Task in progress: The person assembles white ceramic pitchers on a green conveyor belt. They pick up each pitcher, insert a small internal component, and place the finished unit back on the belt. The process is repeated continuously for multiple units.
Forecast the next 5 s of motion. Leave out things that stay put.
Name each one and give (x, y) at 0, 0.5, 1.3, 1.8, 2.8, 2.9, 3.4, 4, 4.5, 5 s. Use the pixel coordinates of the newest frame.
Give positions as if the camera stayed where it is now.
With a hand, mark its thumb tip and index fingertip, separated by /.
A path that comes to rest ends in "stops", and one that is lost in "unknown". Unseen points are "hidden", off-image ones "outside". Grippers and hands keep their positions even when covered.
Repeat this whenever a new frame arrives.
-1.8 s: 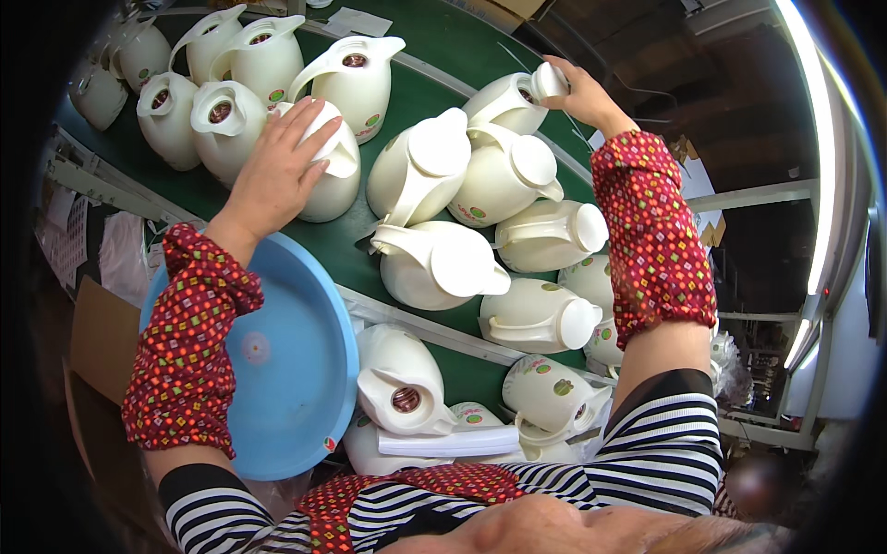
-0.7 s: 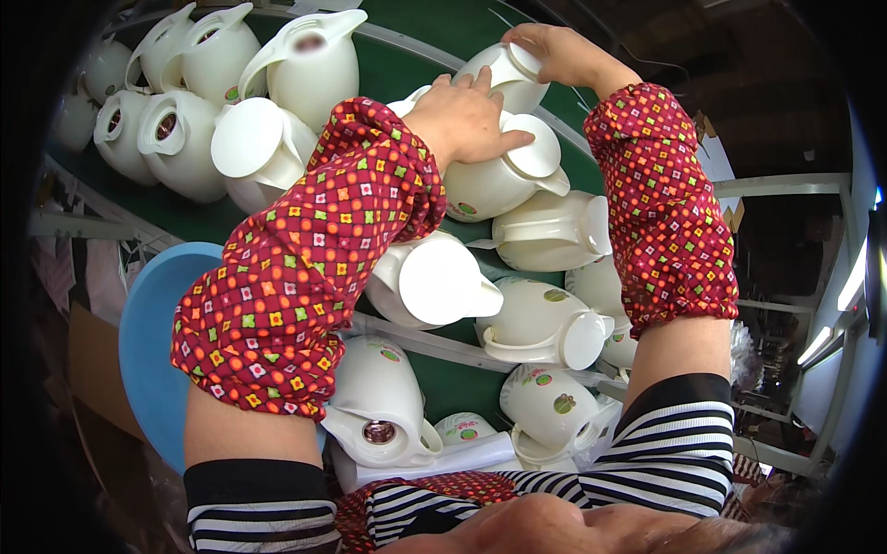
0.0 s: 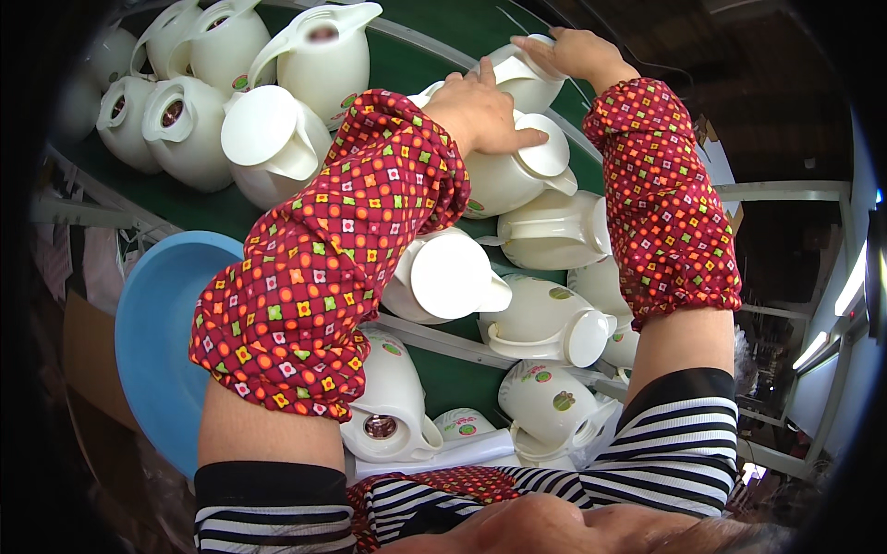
sheet of red and green stickers: (435, 456) (435, 456) (435, 456) (435, 456) (435, 456) (435, 456) (435, 456) (435, 456) (435, 456) (389, 403)
left hand: (537, 138)/(497, 105) (541, 140)/(491, 120) (544, 143)/(493, 130) (537, 133)/(518, 98) (315, 178)/(260, 73) (314, 177)/(262, 74) unknown
right hand: (535, 65)/(541, 25) (534, 80)/(533, 35) (527, 68)/(537, 40) (504, 34)/(540, 53) (305, 156)/(308, 76) (304, 154)/(300, 70) (311, 156)/(293, 89) (297, 133)/(322, 97) (336, 296)/(380, 247) (466, 415)/(457, 410)

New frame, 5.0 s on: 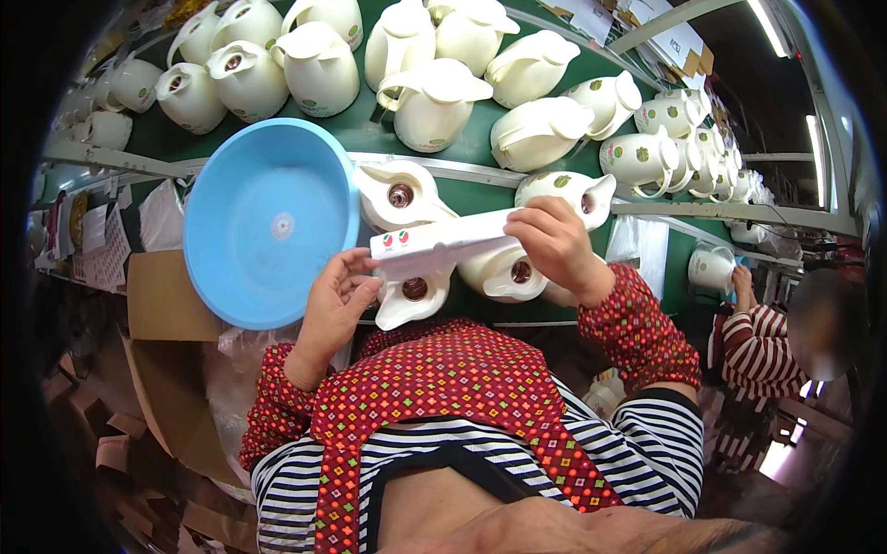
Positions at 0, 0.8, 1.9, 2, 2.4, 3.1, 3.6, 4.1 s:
sheet of red and green stickers: (446, 241) (636, 328) (596, 305) (594, 305) (593, 269) (495, 297) stops
white lidded pitcher with tag: (538, 133) (538, 133) (538, 133) (538, 133) (538, 133) (538, 133) (615, 90) (641, 103)
small red and green sticker: hidden hidden (633, 291) (622, 300) (721, 255) (685, 278) (680, 279) (684, 269)
left hand: (380, 286)/(371, 252) (621, 334)/(621, 318) (589, 291)/(595, 302) (578, 282)/(588, 296) (570, 319)/(595, 319) (555, 186)/(574, 170) (618, 115)/(600, 108) (667, 119)/(659, 117)
right hand: (528, 241)/(518, 232) (662, 347)/(685, 322) (613, 320)/(644, 313) (608, 326)/(635, 323) (671, 299)/(714, 260) (666, 304)/(704, 282) (663, 308)/(676, 290) (668, 298)/(683, 278)

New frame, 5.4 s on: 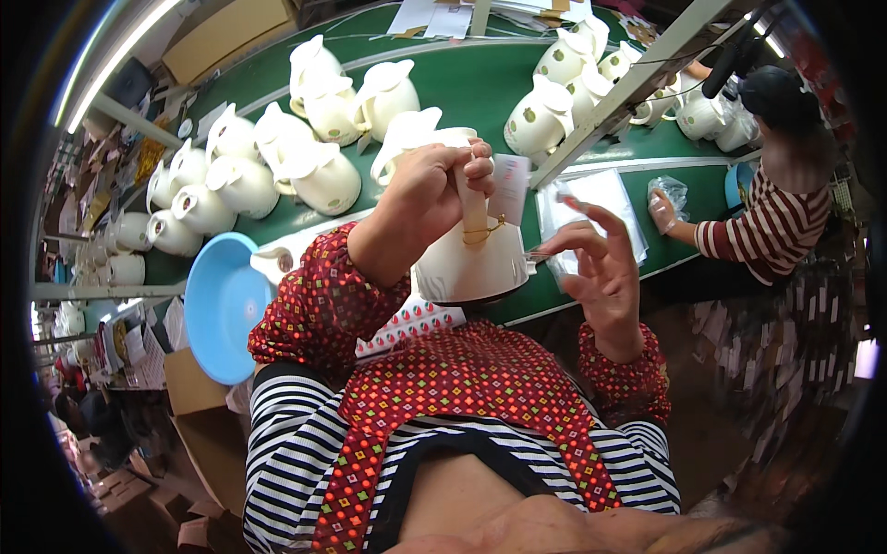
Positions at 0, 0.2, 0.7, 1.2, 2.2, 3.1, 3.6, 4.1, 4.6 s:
white lidded pitcher with tag: (468, 229) (457, 261) (441, 285) (447, 288) (504, 62) (495, 80) stops
white lidded pitcher with tag: (406, 143) (406, 143) (406, 143) (406, 143) hidden (418, 146) (378, 130) (385, 251) (397, 287)
small red and green sticker: (532, 256) (493, 313) (461, 326) (461, 327) hidden hidden hidden hidden hidden
small red and green sticker: (563, 198) (503, 226) (460, 248) (450, 272) hidden hidden hidden (432, 321) (422, 326)
left hand: (475, 151)/(484, 141) (464, 181)/(464, 173) (454, 197)/(466, 197) (458, 207)/(475, 199) (491, 61)/(497, 87) (402, 160)/(396, 160) (327, 97)/(352, 97) (353, 161)/(350, 169) (387, 193)/(378, 208)
right hand: (547, 290)/(562, 209) (505, 314)/(511, 231) (474, 327)/(458, 254) (461, 328)/(456, 275) (538, 285)/(581, 235) (536, 275)/(540, 266) (471, 281)/(473, 273) (438, 328)/(441, 317) (425, 335)/(426, 321)

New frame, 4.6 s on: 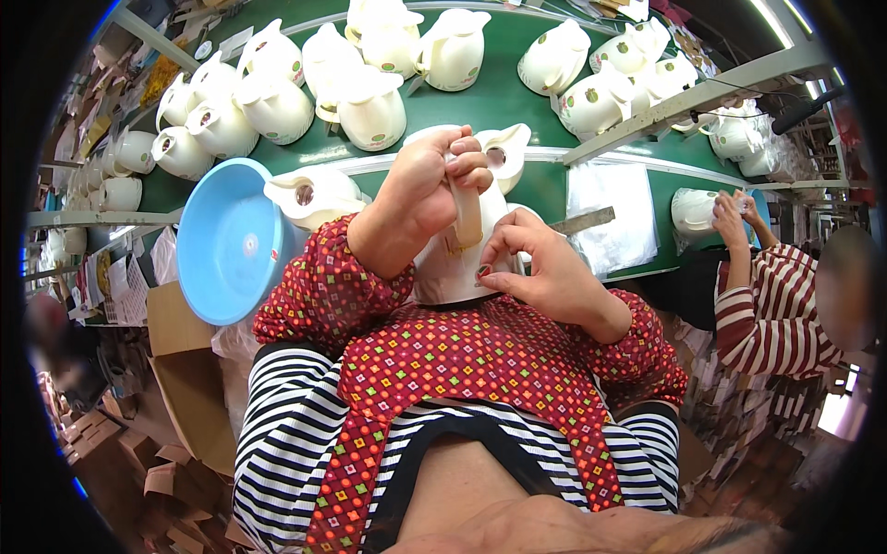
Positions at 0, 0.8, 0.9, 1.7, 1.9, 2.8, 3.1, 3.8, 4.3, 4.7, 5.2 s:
sheet of red and green stickers: (410, 279) (410, 279) (410, 279) (410, 279) (394, 280) (454, 243) (461, 248) (457, 245) (449, 251) (456, 256) (438, 251)
white lidded pitcher with tag: (455, 229) (517, 126) (527, 86) (537, 86) stops
small red and green sticker: (484, 273) (504, 203) hidden hidden hidden hidden hidden hidden hidden hidden hidden
left hand: (465, 127)/(457, 138) (510, 93)/(540, 98) (526, 84)/(553, 94) (481, 125)/(472, 113) (415, 252)/(410, 225) (443, 265)/(441, 223) (443, 269)/(444, 242) (402, 256)/(397, 237) (397, 242)/(390, 220) (403, 244)/(399, 242) (386, 229)/(398, 233)
right hand: (486, 282)/(489, 267) (527, 229)/(577, 178) (542, 232)/(585, 193) (492, 285)/(499, 254) (452, 276)/(458, 245) (484, 241)/(486, 183) (486, 250)/(480, 208) (527, 216)/(529, 207) (542, 212)/(540, 202) (506, 234)/(535, 166) (455, 245)/(465, 231)

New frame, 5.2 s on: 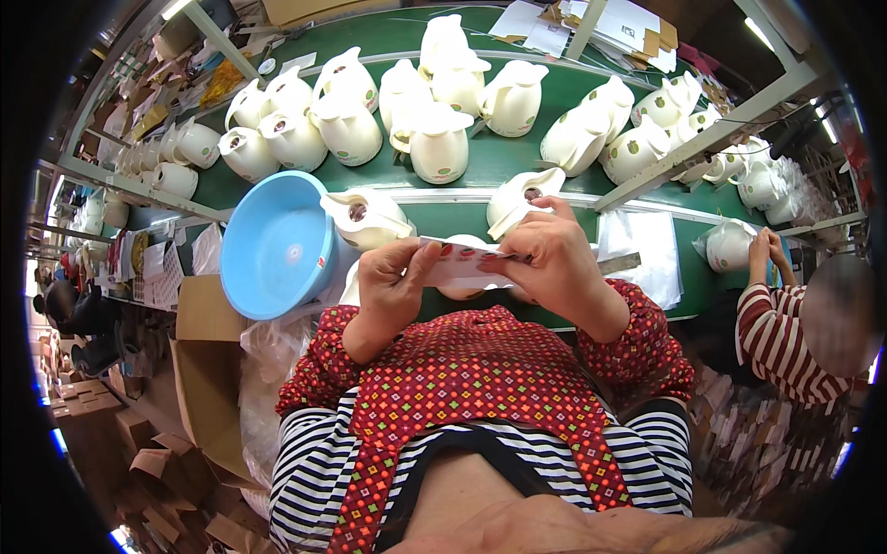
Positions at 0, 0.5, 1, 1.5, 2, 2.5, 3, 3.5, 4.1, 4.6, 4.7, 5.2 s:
sheet of red and green stickers: (478, 265) (486, 258) (500, 259) (504, 247) (508, 249) (448, 265) (438, 281) stops
white lidded pitcher with tag: (513, 98) (513, 98) (513, 98) (513, 98) (513, 98) (513, 98) (513, 98) (547, 90) (518, 243) (485, 274) (485, 274) (492, 264)
small red and green sticker: hidden hidden hidden hidden (487, 228) (534, 247) (576, 246) (610, 250) (546, 305) (485, 330) (483, 325) (493, 316)
small red and green sticker: hidden hidden hidden hidden (499, 199) (560, 187) (602, 199) (645, 214) (571, 205) (511, 230) (510, 228) hidden
left hand: (432, 244)/(442, 252) (432, 235)/(445, 246) (436, 227)/(454, 245) (430, 220)/(452, 237) (430, 218)/(454, 230) (398, 227)/(397, 234) (488, 112)/(473, 93) (527, 77)/(533, 86) (490, 163)/(525, 164) (493, 188)/(516, 186) stops
right hand: (492, 268)/(502, 255) (475, 256)/(470, 236) (463, 250)/(444, 212) (486, 252)/(501, 203) (498, 242)/(511, 200) (542, 254)/(593, 186) (578, 255)/(628, 203) (610, 261)/(661, 220) (556, 313)/(621, 210) (497, 331)/(519, 240) (495, 328)/(518, 238) (500, 304)/(521, 224)

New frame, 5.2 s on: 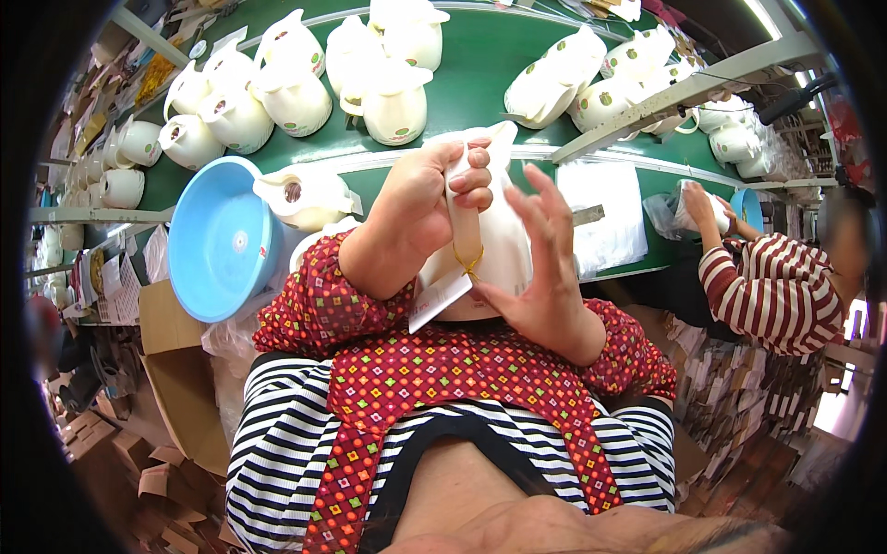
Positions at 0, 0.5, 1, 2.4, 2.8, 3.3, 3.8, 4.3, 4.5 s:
white lidded pitcher with tag: (471, 235) (526, 70) (516, 26) (518, 40) stops
white lidded pitcher with tag: (413, 36) (413, 36) (413, 36) (511, 56) (446, 240) (428, 249) (430, 247) (469, 63) (497, 33)
small red and green sticker: hidden hidden hidden (604, 224) (498, 284) (447, 296) (446, 293) (512, 96) (517, 74)
left hand: (464, 144)/(491, 139) (524, 62)/(547, 72) (507, 24)/(510, 50) (494, 21)/(496, 10) (497, 161)/(477, 173) (487, 172)/(476, 176) (486, 176)/(473, 177) (486, 64)/(464, 48) (510, 46)/(495, 35)
right hand: (481, 276)/(504, 192) (548, 256)/(639, 177) (556, 247)/(606, 198) (608, 236)/(643, 187) (507, 286)/(520, 198) (457, 299)/(458, 206) (448, 257)/(500, 171) (552, 249)/(600, 200) (567, 246)/(604, 214)

